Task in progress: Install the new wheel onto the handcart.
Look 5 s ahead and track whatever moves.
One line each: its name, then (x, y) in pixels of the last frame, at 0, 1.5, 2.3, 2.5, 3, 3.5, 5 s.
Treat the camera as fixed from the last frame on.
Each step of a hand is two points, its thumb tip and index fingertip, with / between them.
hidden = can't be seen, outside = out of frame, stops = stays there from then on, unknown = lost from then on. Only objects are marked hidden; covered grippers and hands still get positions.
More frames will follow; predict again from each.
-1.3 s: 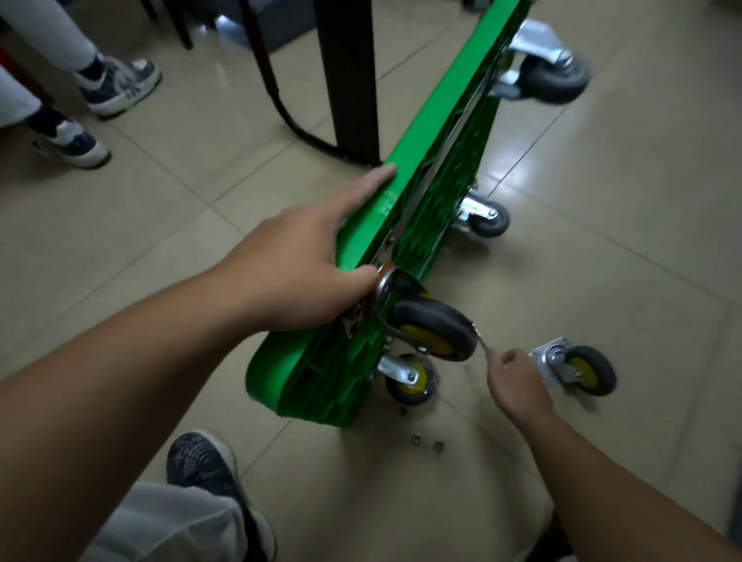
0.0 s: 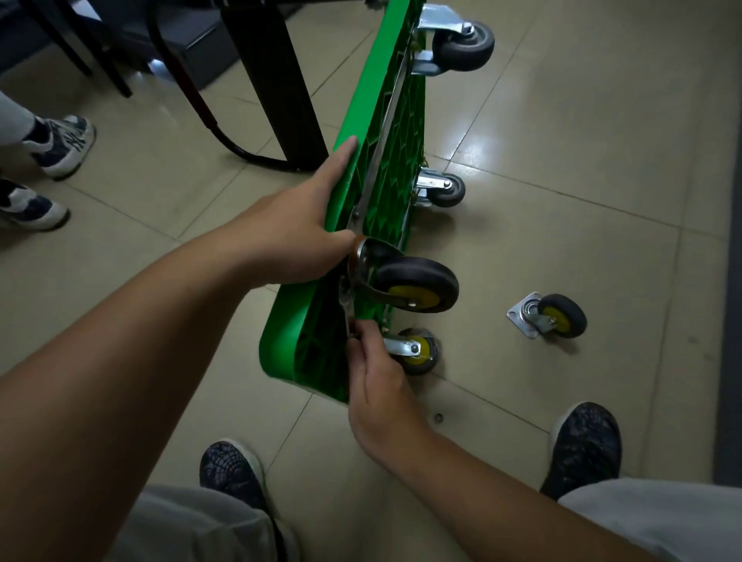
silver open-end wrench: (351, 319) (357, 316) (348, 335) (379, 308) (347, 317) (320, 363) (343, 364)
right hand: (350, 339)/(334, 329) (357, 322)/(347, 322) (351, 343)/(340, 396) (381, 321)/(376, 330) (346, 322)/(335, 321) (341, 304)/(340, 358) (336, 319)/(330, 384)

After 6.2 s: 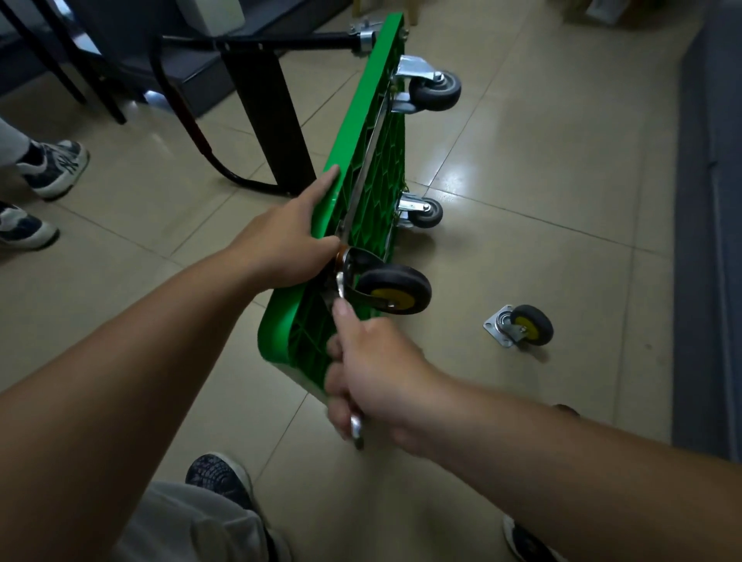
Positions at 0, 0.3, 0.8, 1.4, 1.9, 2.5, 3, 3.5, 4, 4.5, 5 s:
silver open-end wrench: (347, 348) (356, 306) (331, 314) (351, 315) (340, 313) (340, 311) (327, 319) (343, 336) (338, 311) (324, 360) (369, 316)
right hand: (334, 300)/(341, 357) (353, 315)/(355, 330) (325, 317)/(314, 323) (340, 317)/(350, 374) (336, 318)/(333, 321) (338, 316)/(330, 319) (309, 317)/(310, 353) (334, 340)/(349, 389) (327, 317)/(328, 324) (311, 295)/(316, 349) (369, 325)/(365, 336)

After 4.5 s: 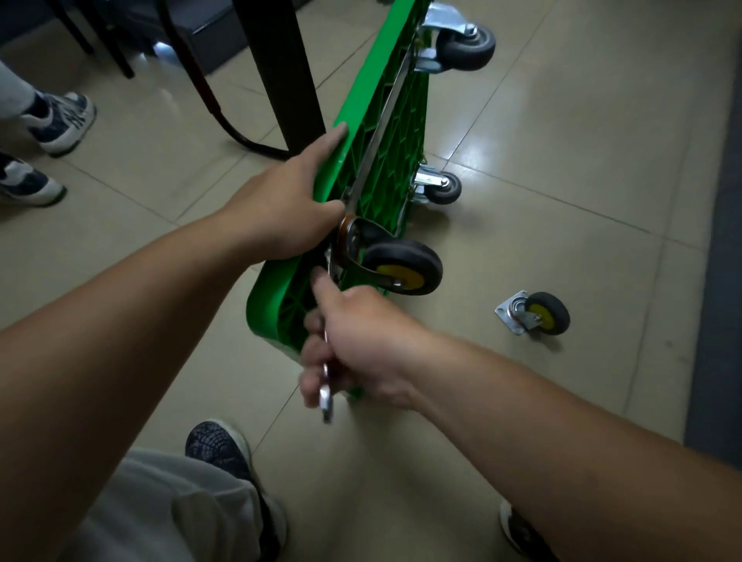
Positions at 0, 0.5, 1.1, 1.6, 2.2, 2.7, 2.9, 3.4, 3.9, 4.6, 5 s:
silver open-end wrench: (327, 338) (379, 293) (336, 302) (321, 347) (357, 287) (337, 296) (324, 337) (377, 290) (349, 292) (321, 334) (330, 291)
left hand: (333, 204)/(345, 114) (337, 200)/(349, 107) (336, 204)/(351, 112) (338, 199)/(347, 109) (340, 202)/(352, 110) (339, 204)/(352, 111) (335, 202)/(344, 112) (352, 199)/(342, 114) (328, 230)/(328, 156) (317, 227)/(315, 159) (316, 218)/(316, 149)
right hand: (317, 267)/(319, 326) (379, 303)/(374, 315) (329, 315)/(322, 323) (309, 296)/(314, 345) (352, 297)/(353, 302) (324, 305)/(321, 329) (314, 297)/(318, 338) (375, 301)/(381, 320) (346, 303)/(343, 323) (314, 286)/(304, 330) (319, 298)/(327, 342)

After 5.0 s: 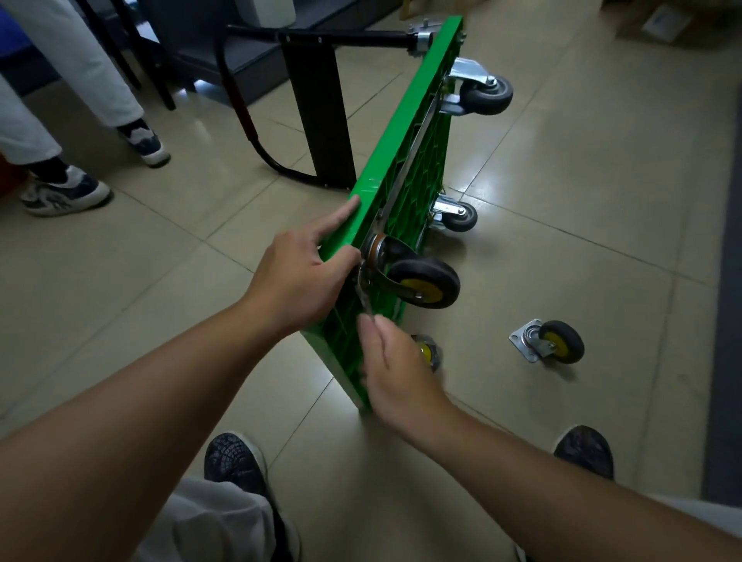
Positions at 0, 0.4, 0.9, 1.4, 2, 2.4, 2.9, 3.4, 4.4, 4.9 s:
silver open-end wrench: (368, 307) (356, 280) (321, 292) (362, 273) (343, 311) (379, 266) (360, 273) (338, 303) (352, 280) (359, 277)
left hand: (361, 242)/(363, 185) (336, 231)/(344, 179) (336, 227)/(344, 179) (341, 225)/(349, 173) (343, 209)/(347, 174) (340, 206)/(352, 177) (342, 211)/(348, 176) (341, 213)/(352, 177) (341, 211)/(349, 175) (338, 212)/(345, 174)
right hand: (359, 313)/(363, 353) (351, 286)/(352, 308) (336, 241)/(319, 266) (360, 278)/(363, 296) (335, 273)/(321, 313) (366, 267)/(363, 311) (354, 278)/(357, 300) (337, 253)/(331, 290) (341, 284)/(340, 302) (350, 284)/(352, 307)

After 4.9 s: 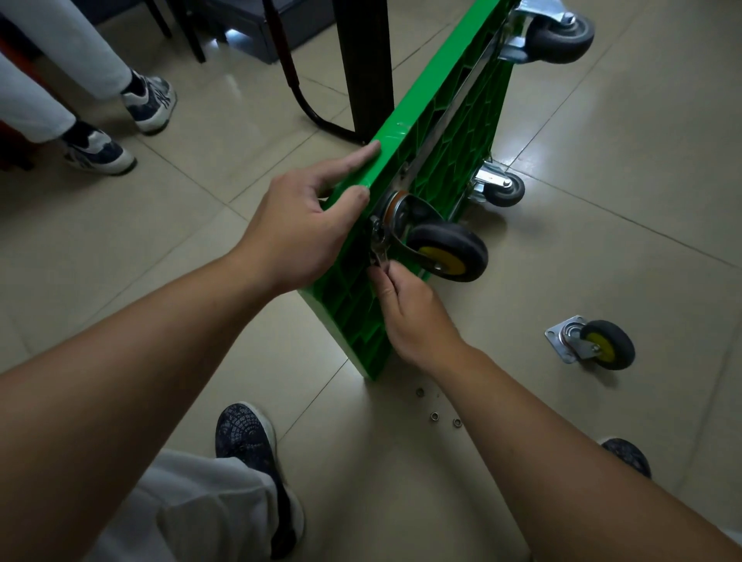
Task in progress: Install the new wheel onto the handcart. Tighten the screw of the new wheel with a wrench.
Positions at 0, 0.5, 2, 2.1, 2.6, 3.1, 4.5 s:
silver open-end wrench: (383, 261) (375, 257) (365, 272) (353, 297) (381, 305) (380, 248) (482, 387)
left hand: (362, 181)/(375, 134) (355, 178)/(368, 136) (357, 177)/(372, 135) (358, 177)/(372, 134) (363, 177)/(375, 134) (361, 181)/(373, 136) (369, 194)/(373, 133)
right hand: (372, 268)/(372, 294) (360, 260)/(362, 288) (366, 246)/(335, 286) (361, 244)/(330, 289) (377, 308)/(376, 343) (378, 251)/(374, 288) (488, 404)/(487, 397)

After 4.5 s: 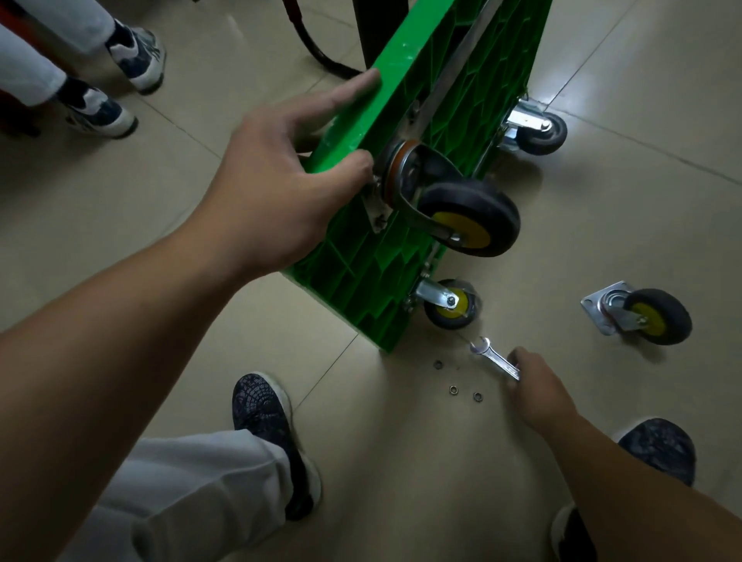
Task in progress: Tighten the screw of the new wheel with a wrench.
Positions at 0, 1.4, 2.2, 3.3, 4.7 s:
small metal nut: (478, 397) (467, 393) (417, 389) (441, 308) (385, 220)
left hand: (365, 148)/(368, 61) (367, 152)/(367, 76) (379, 143)/(381, 47) (372, 145)/(375, 54) (370, 144)/(374, 56)
right hand: (511, 381)/(510, 374) (459, 399)/(463, 399) (424, 401)/(403, 332) (438, 330)/(434, 286) (387, 237)/(390, 225)

